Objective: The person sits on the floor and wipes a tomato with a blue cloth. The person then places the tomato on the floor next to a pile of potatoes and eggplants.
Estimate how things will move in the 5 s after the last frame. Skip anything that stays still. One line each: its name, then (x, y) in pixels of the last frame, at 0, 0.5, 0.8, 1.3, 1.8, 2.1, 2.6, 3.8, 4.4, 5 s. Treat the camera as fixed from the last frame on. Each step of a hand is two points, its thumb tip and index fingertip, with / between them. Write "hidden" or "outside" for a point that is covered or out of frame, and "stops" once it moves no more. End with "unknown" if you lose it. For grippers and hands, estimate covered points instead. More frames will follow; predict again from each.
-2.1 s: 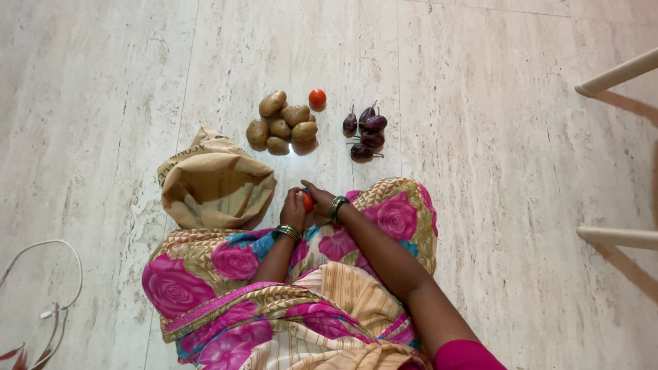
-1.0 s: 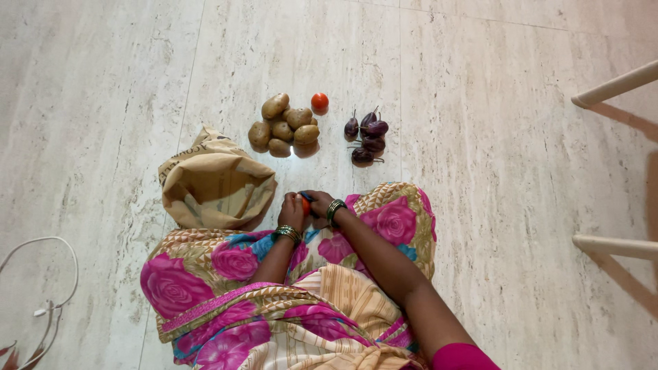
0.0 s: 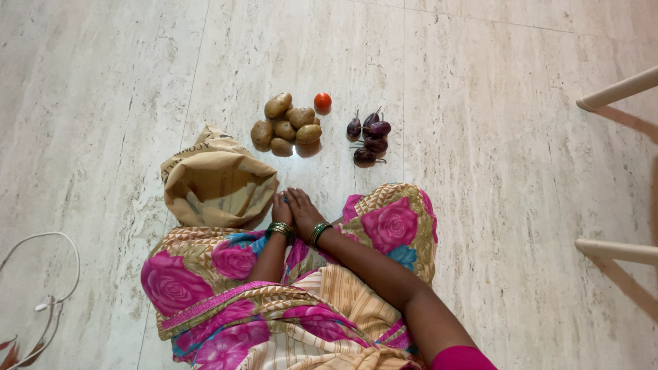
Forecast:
small blue cloth: (287, 198) (293, 195) (296, 194) (300, 193) (307, 205) (305, 193) (294, 196) (295, 194) (307, 195) (295, 190)
left hand: (285, 188)/(284, 186) (287, 191)/(289, 190) (281, 188)/(285, 188) (287, 187)/(290, 185) (291, 189)/(293, 188) (278, 184)/(281, 182) (286, 184)/(286, 188) (291, 189)/(290, 186) (305, 192)/(301, 184) (290, 182)/(288, 184)
right hand: (291, 220)/(286, 190) (294, 215)/(291, 188) (292, 219)/(286, 191) (298, 211)/(299, 186) (299, 211)/(299, 192) (300, 198)/(296, 183) (303, 199)/(287, 186) (298, 219)/(292, 190) (304, 208)/(302, 189) (297, 212)/(294, 182)

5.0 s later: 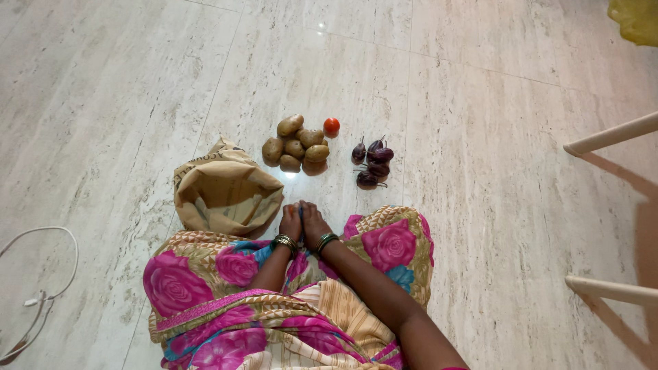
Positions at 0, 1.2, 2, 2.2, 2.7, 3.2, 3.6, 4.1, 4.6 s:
red tomato: hidden (309, 219) (305, 216) (308, 215) (290, 204) (310, 216) (300, 211) (300, 211) (311, 213)
small blue cloth: (301, 210) (311, 226) (311, 223) (314, 223) (297, 207) (302, 209) (306, 210) (305, 207) hidden
left hand: (297, 202)/(294, 204) (306, 214)/(304, 211) (299, 208)/(301, 204) (305, 207)/(303, 204) (282, 196)/(286, 197) (305, 210)/(304, 205) (301, 207)/(299, 206) (292, 201)/(297, 201) (307, 210)/(306, 203)
right hand: (301, 232)/(301, 202) (304, 239)/(310, 215) (302, 234)/(304, 209) (308, 228)/(306, 202) (296, 230)/(291, 200) (309, 231)/(310, 209) (301, 226)/(303, 201) (305, 226)/(305, 200) (311, 231)/(313, 210)

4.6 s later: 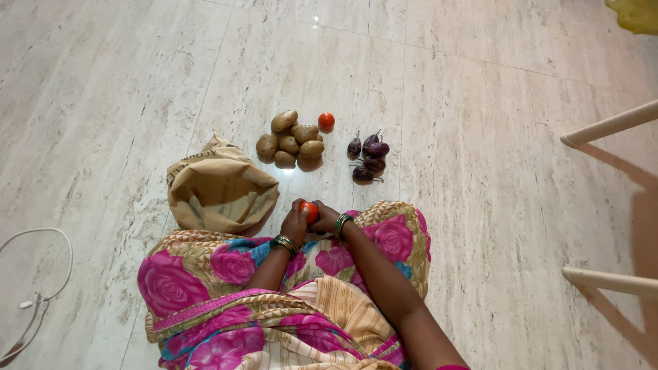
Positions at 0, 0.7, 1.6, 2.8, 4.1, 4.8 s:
left hand: (304, 208)/(303, 201) (301, 210)/(299, 203) (309, 214)/(303, 202) (278, 200)/(282, 199) (282, 202)/(286, 209) (284, 205)/(287, 211)
right hand: (309, 229)/(310, 208) (304, 230)/(304, 207) (308, 229)/(309, 209) (289, 229)/(287, 204) (289, 232)/(287, 206) (290, 237)/(291, 212)

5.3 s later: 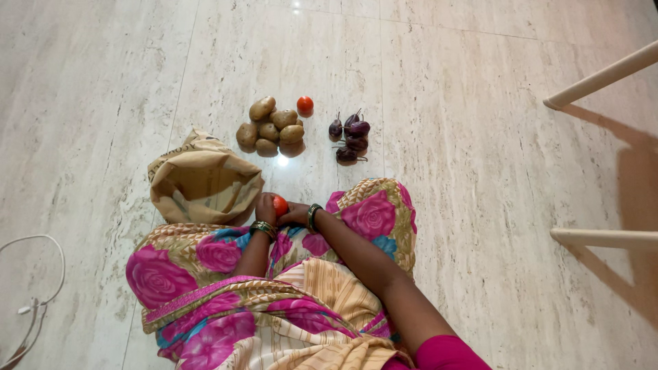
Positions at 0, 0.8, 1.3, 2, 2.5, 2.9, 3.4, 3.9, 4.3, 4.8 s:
red tomato: (279, 206) (306, 167) (319, 135) (320, 118) stops
small blue cloth: (294, 190) (316, 169) (326, 132) (323, 132) (324, 170) (326, 172) (324, 173) (326, 181) (326, 184) (322, 186)
beige cloth bag: (205, 181) (205, 181) (205, 181) (205, 181) (202, 174) (196, 170) (215, 174) (218, 181) (229, 178) (233, 179)
left hand: (274, 194)/(276, 190) (273, 187)/(276, 193) (301, 201)/(302, 206) (299, 200)/(301, 204) (251, 196)/(233, 182) (201, 169)/(199, 168) (234, 189)/(233, 195) (193, 177)/(180, 174) (241, 196)/(225, 175) (252, 205)/(249, 192)
right hand: (275, 223)/(267, 212) (298, 175)/(308, 160) (317, 144)/(326, 122) (322, 137)/(323, 116) (321, 177)/(317, 157) (321, 178)/(315, 161) (319, 180)/(313, 162) (322, 186)/(315, 171) (322, 190)/(316, 175) (321, 192)/(314, 178)

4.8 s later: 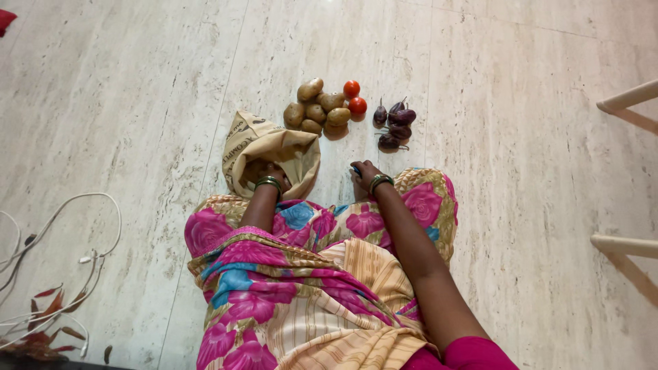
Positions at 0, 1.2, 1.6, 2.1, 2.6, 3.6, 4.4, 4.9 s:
small blue cloth: (357, 171) (355, 172) (353, 168) (347, 174) (340, 180) (337, 187) (341, 187) (344, 187)
left hand: (288, 185)/(285, 172) (287, 162)/(266, 155) (317, 174)/(329, 183) (320, 163)/(322, 166) (347, 187)/(342, 178) (333, 172)/(312, 182) (337, 197)/(335, 183) (344, 185)/(339, 171)
right hand: (355, 177)/(350, 163) (351, 174)/(350, 166) (349, 171)/(346, 164) (328, 201)/(324, 175) (341, 204)/(338, 166) (334, 197)/(331, 169) (335, 202)/(332, 180) (337, 202)/(338, 180)

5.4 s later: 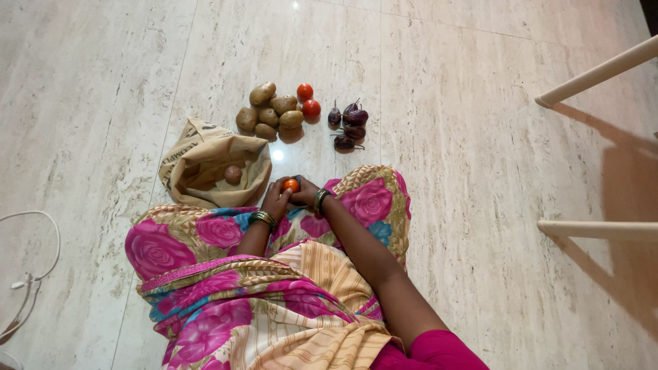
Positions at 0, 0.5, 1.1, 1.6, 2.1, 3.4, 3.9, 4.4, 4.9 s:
orange-red tomato: (291, 186) (279, 192) (282, 188) (286, 185) hidden (286, 193) (284, 191) (283, 190) (292, 186)
small blue cloth: (296, 179) (285, 189) (285, 192) (295, 183) (276, 189) (291, 185) (284, 190) (291, 188) (297, 179)
left hand: (289, 190)/(288, 180) (287, 190)/(281, 189) (282, 187)/(278, 181) (285, 179)/(278, 169) (266, 171)/(271, 176) (282, 186)/(281, 179) (280, 180)/(274, 188) (286, 187)/(280, 190) (289, 186)/(285, 179)

